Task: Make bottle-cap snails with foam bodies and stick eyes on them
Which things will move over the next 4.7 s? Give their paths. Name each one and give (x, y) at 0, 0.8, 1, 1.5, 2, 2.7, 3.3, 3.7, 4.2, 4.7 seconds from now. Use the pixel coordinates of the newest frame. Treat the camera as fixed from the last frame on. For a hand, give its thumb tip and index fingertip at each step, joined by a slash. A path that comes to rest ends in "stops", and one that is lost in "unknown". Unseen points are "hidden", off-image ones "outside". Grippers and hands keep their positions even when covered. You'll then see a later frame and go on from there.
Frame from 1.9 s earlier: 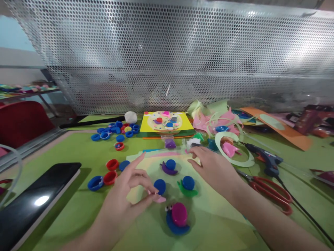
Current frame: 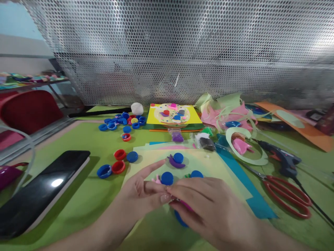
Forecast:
left hand: (174, 194)/(164, 160) (169, 194)/(163, 160) (169, 194)/(161, 158) (171, 200)/(163, 161) (172, 201)/(165, 163) (171, 198)/(167, 164) (171, 194)/(167, 165) (174, 209)/(171, 159) (173, 206)/(171, 164) (178, 201)/(174, 170)
right hand: (176, 200)/(168, 192) (178, 200)/(167, 194) (175, 203)/(176, 198) (174, 203)/(178, 209) (175, 207)/(172, 213) (175, 209)/(170, 214) (174, 211)/(170, 215) (177, 216)/(174, 224) (177, 212)/(176, 222) (186, 174)/(185, 189)

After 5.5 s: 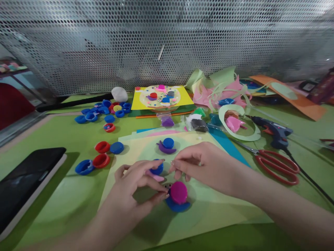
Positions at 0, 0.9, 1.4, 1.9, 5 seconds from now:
left hand: (167, 190)/(162, 166) (146, 202)/(160, 169) (149, 206)/(162, 164) (147, 207)/(162, 171) unknown
right hand: (175, 162)/(177, 179) (177, 165)/(176, 180) (176, 165)/(175, 179) (179, 156)/(176, 172) (200, 128)/(204, 137)

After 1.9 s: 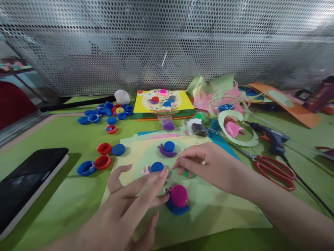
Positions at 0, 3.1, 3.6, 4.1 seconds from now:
right hand: (180, 160)/(177, 175) (200, 133)/(204, 141) stops

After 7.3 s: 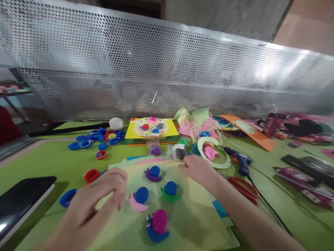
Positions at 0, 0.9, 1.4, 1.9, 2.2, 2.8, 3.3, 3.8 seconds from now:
left hand: (117, 190)/(117, 199) (115, 191)/(136, 170) (112, 208)/(135, 172) unknown
right hand: (182, 167)/(185, 164) (174, 164)/(177, 172) (176, 164)/(174, 168) (174, 166)/(178, 170) (177, 161)/(176, 168) (186, 152)/(178, 150) (169, 149)/(172, 143) (167, 146)/(169, 140)

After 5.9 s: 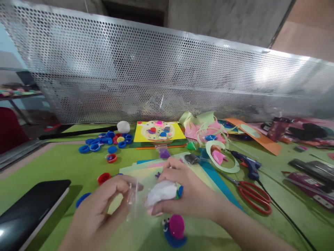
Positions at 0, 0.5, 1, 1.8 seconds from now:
clear plastic bag of white foam clay: (157, 193) (159, 187) (156, 195) (182, 160)
left hand: (131, 193)/(128, 202) (138, 198)/(103, 157) unknown
right hand: (150, 216)/(157, 196) (155, 194)/(160, 191) (149, 208)/(156, 204) (185, 155)/(187, 152)

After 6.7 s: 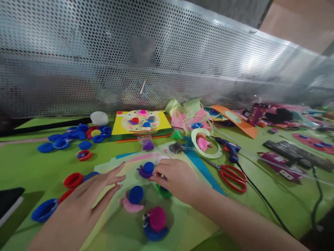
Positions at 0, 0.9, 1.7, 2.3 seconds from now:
left hand: (115, 190)/(122, 176) (118, 186)/(123, 169) (110, 194)/(119, 177) (111, 194)/(123, 185)
right hand: (150, 178)/(154, 178) (152, 183)/(158, 184) (156, 174)/(157, 180) (160, 173)/(152, 171)

